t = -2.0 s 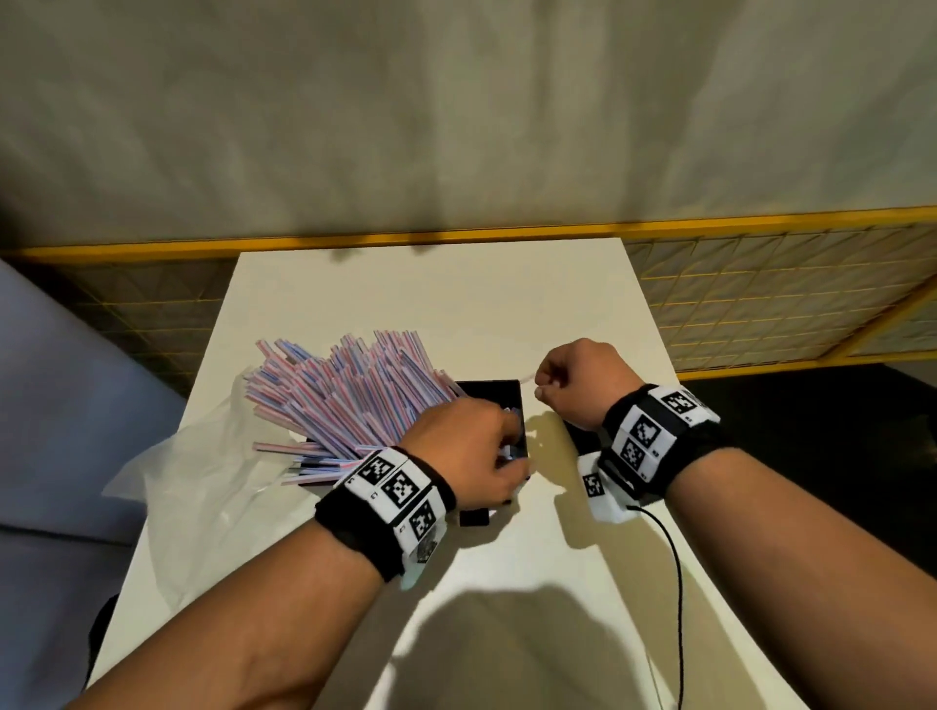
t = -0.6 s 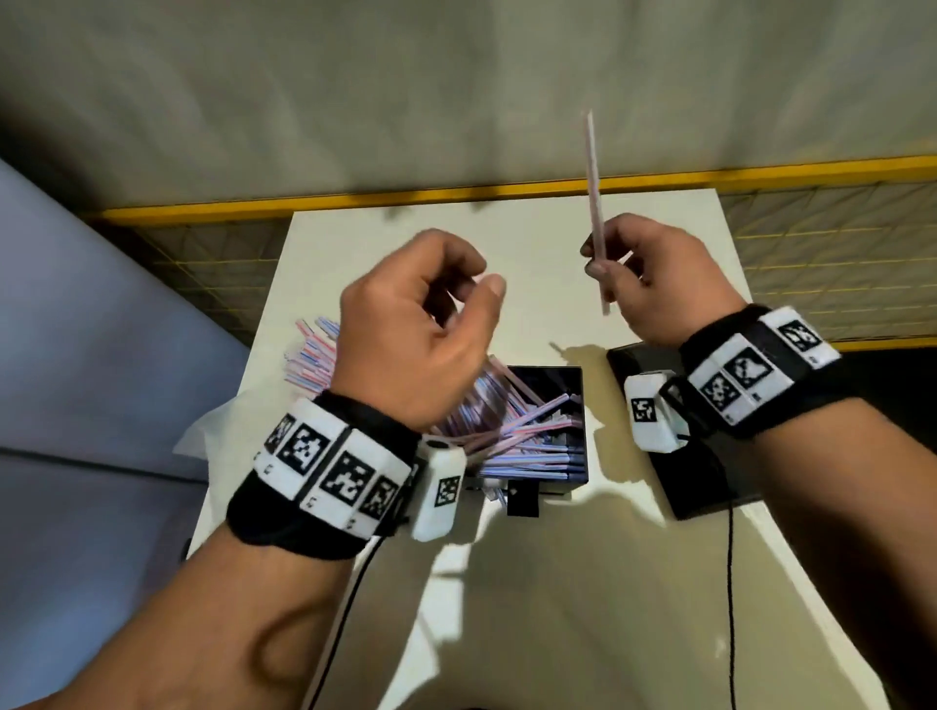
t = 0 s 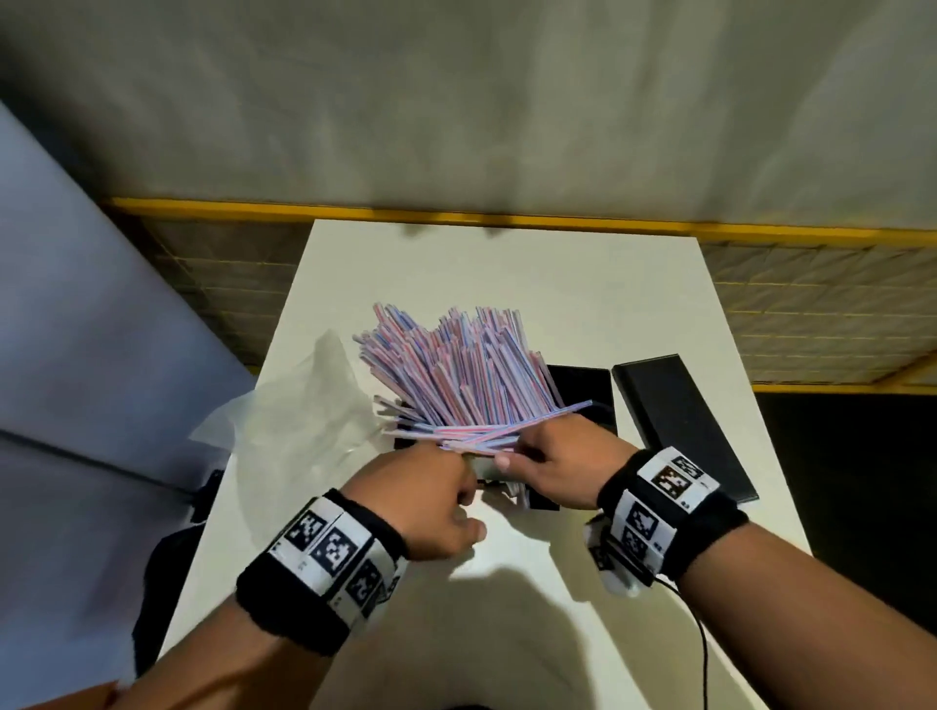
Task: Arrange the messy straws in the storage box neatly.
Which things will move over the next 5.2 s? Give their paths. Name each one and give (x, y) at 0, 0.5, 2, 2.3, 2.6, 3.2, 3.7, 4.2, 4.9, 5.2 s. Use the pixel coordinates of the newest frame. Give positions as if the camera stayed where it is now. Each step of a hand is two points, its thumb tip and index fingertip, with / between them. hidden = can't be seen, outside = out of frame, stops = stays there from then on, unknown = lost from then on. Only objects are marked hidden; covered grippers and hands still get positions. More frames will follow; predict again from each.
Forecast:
pile of pink and blue striped straws: (466, 379) (459, 374) (450, 385) (457, 385) (454, 386) (453, 385) (451, 386) (445, 380) (456, 384) (456, 384)
left hand: (484, 520)/(460, 508) (446, 453)/(443, 447) (433, 413)/(416, 394) (432, 406)/(400, 422) (444, 459)/(399, 476) (455, 438)/(431, 450) (446, 462)/(439, 468) (469, 412)/(442, 421) (459, 459)/(448, 463) (457, 455)/(453, 463)
right hand: (496, 460)/(533, 474) (492, 470)/(507, 450) (498, 466)/(527, 450) (509, 481)/(538, 476) (503, 482)/(542, 477) (503, 488)/(505, 452) (481, 493)/(507, 473) (458, 468)/(471, 425) (491, 474)/(527, 471) (489, 485)/(529, 477)

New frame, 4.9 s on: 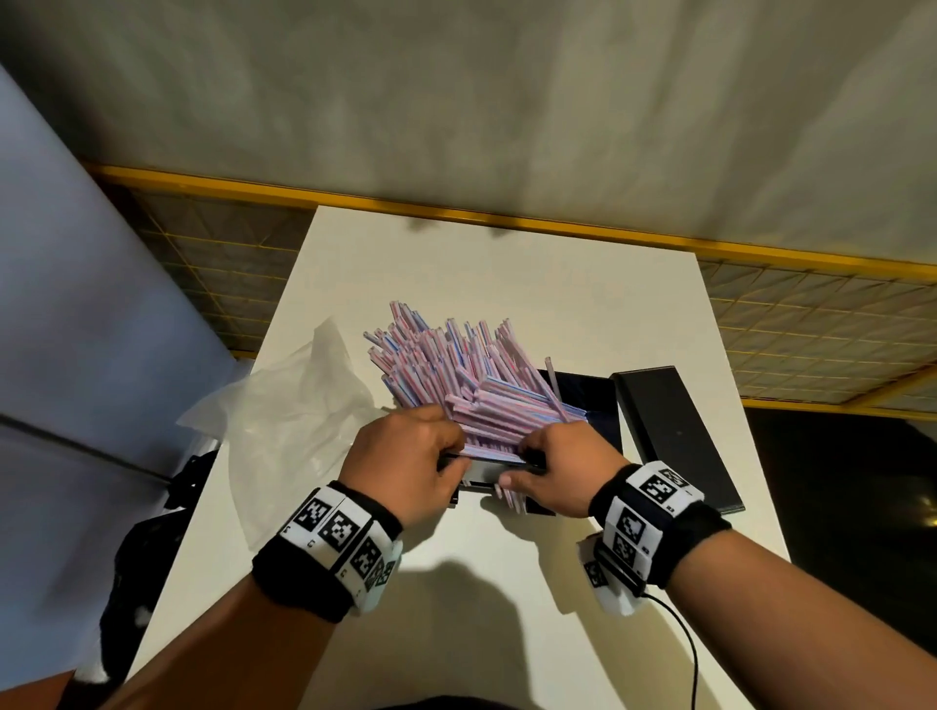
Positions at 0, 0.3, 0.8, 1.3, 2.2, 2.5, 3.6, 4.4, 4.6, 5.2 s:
left hand: (468, 459)/(456, 463) (464, 455)/(459, 463) (454, 464)/(450, 469) (465, 462)/(460, 462) (446, 407)/(416, 411) (458, 414)/(387, 399) (440, 374)/(446, 388) (414, 354)/(366, 366) (430, 359)/(397, 398) (451, 406)/(427, 426)
right hand: (495, 476)/(529, 474) (492, 487)/(531, 479) (504, 497)/(498, 463) (467, 480)/(470, 447) (505, 488)/(532, 464) (492, 482)/(546, 472) (459, 458)/(467, 423) (502, 488)/(522, 471) (510, 482)/(514, 463) (487, 487)/(489, 457)

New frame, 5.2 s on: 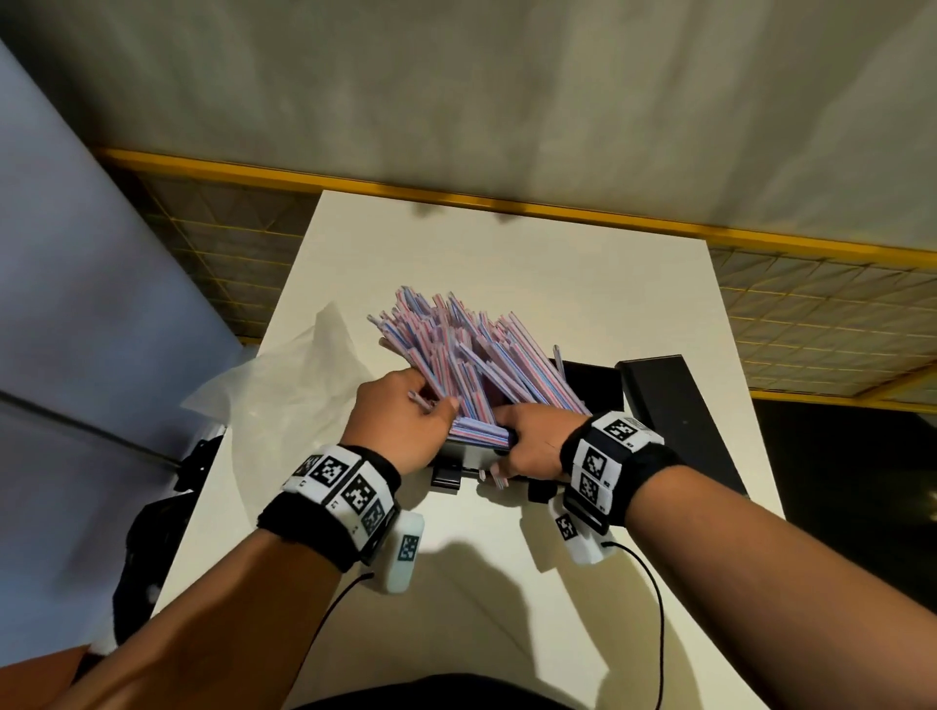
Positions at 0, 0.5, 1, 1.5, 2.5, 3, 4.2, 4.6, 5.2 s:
small bunch of striped straws: hidden hidden hidden hidden hidden (502, 398) (547, 324) (501, 395) hidden
left hand: (454, 392)/(430, 411) (432, 362)/(416, 363) (434, 400)/(404, 377) (434, 410)/(412, 395) (445, 356)/(429, 358) (448, 360)/(405, 368) (478, 386)/(418, 360) (467, 369)/(423, 374) (445, 372)/(408, 375)
right hand: (489, 472)/(492, 443) (475, 444)/(493, 419) (498, 471)/(532, 449) (478, 469)/(512, 447) (457, 450)/(465, 384) (518, 438)/(531, 402) (551, 296)/(550, 300) (504, 428)/(523, 415) (488, 472)/(515, 444)

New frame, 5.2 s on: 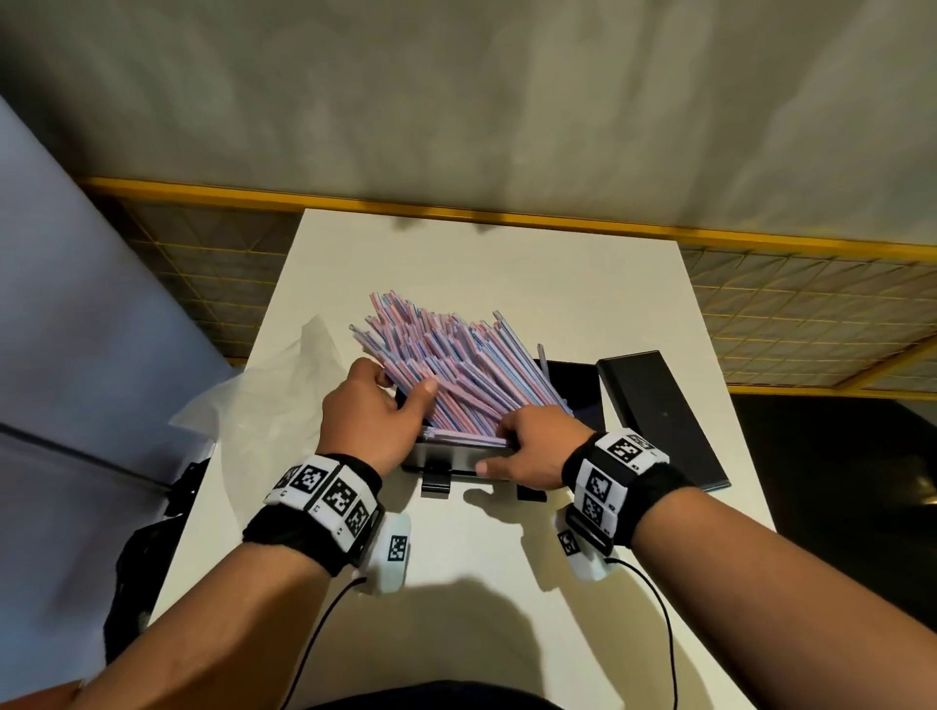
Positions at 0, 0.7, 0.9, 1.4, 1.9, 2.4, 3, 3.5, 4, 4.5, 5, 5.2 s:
left hand: (427, 372)/(392, 377) (424, 355)/(397, 406) (426, 366)/(385, 397) (402, 351)/(381, 351) (442, 414)/(400, 396) (437, 386)/(445, 385) (346, 295)/(334, 309) (393, 350)/(390, 379) (408, 355)/(373, 361) (412, 360)/(398, 371) (449, 390)/(387, 375) (432, 380)/(404, 383)
right hand: (474, 467)/(500, 441) (462, 469)/(473, 418) (464, 461)/(497, 435) (476, 469)/(484, 441) (452, 440)/(482, 427) (475, 422)/(483, 402) (491, 413)/(518, 423) (459, 462)/(487, 448) (442, 458)/(465, 435) (451, 468)/(475, 428) (456, 464)/(509, 444) (477, 459)/(493, 434)

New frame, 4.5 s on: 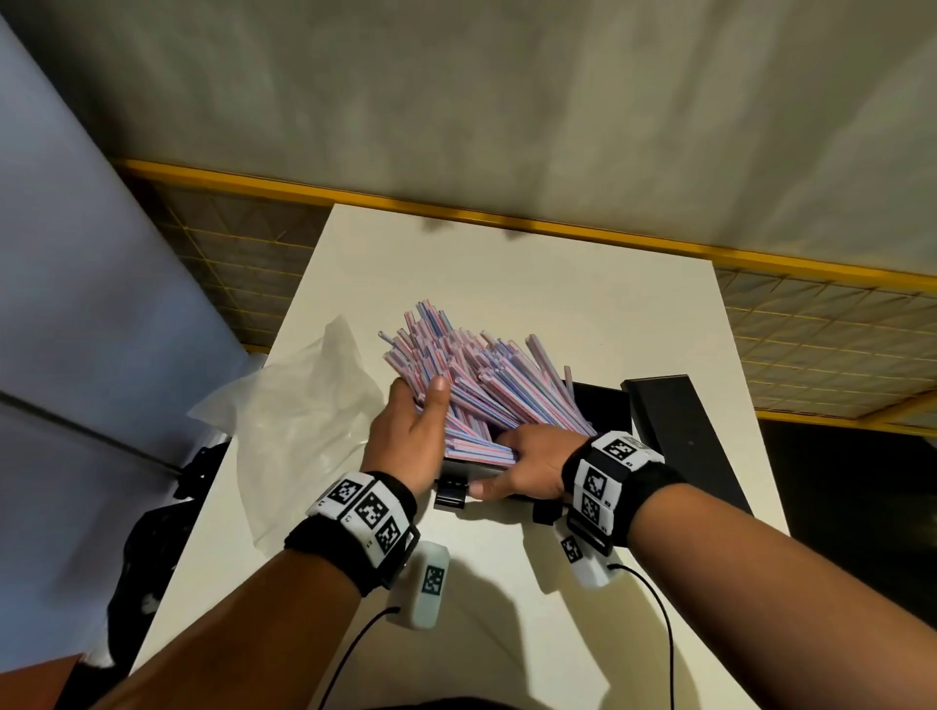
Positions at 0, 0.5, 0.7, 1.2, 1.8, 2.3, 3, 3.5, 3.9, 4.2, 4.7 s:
left hand: (439, 375)/(422, 383) (474, 408)/(410, 385) (458, 397)/(428, 396) (519, 469)/(496, 439) (520, 471)/(496, 439) (486, 380)/(442, 406) (414, 344)/(398, 374) (427, 356)/(403, 407) (431, 353)/(410, 374) (418, 354)/(404, 370) (426, 353)/(401, 394)
right hand: (471, 489)/(496, 445) (476, 485)/(531, 467) (499, 482)/(516, 456) (502, 503)/(513, 474) (508, 493)/(545, 475) (475, 488)/(485, 423) (484, 480)/(512, 454) (480, 497)/(480, 435) (470, 495)/(494, 438) (453, 491)/(472, 431) (458, 480)/(496, 442)

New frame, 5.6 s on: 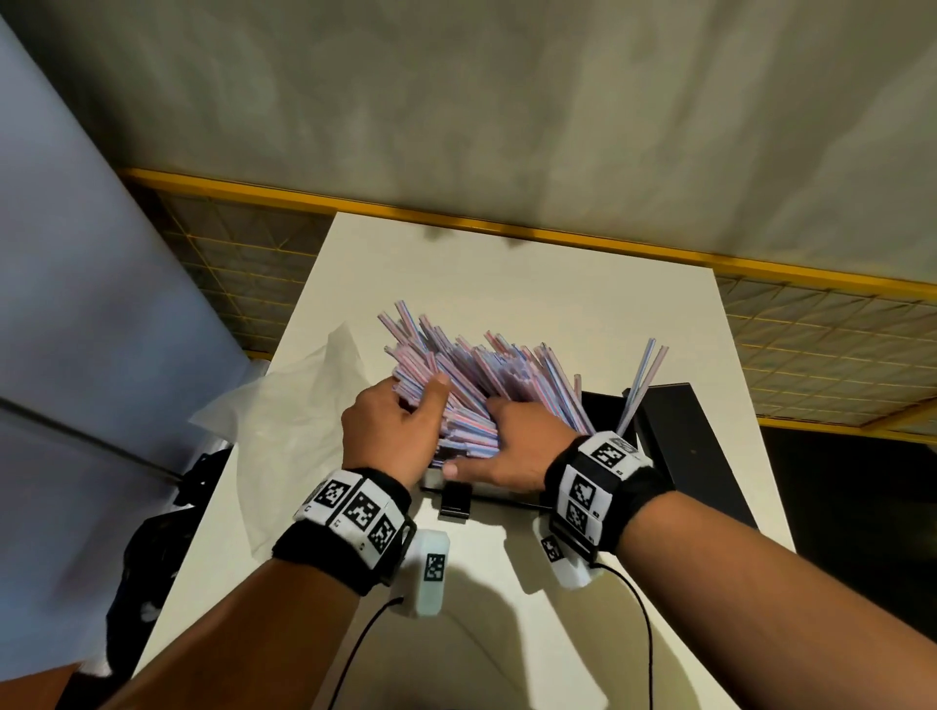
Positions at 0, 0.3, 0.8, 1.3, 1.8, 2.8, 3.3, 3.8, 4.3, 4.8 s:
pile of pink and blue striped straws: (480, 388) (486, 399) (489, 401) (483, 398) (484, 400) (491, 410) (498, 409) (484, 407) (489, 413) (479, 409)
single pink straw: (578, 388) (578, 388) (578, 388) (578, 388) (578, 388) (578, 388) (578, 388) (578, 388) (598, 397) hidden
left hand: (441, 370)/(424, 409) (419, 362)/(386, 369) (421, 366)/(403, 382) (416, 371)/(402, 381) (424, 370)/(395, 372) (457, 420)/(407, 449) (533, 509)/(515, 482) (416, 367)/(429, 382) (493, 475)/(483, 478) (441, 385)/(436, 399)
right hand: (443, 474)/(486, 429) (490, 492)/(522, 473) (475, 495)/(499, 459) (458, 495)/(487, 433) (464, 509)/(503, 463) (578, 453)/(597, 456) (613, 395)/(616, 404) (510, 462)/(519, 426) (588, 366)/(590, 378) (504, 462)/(517, 458)

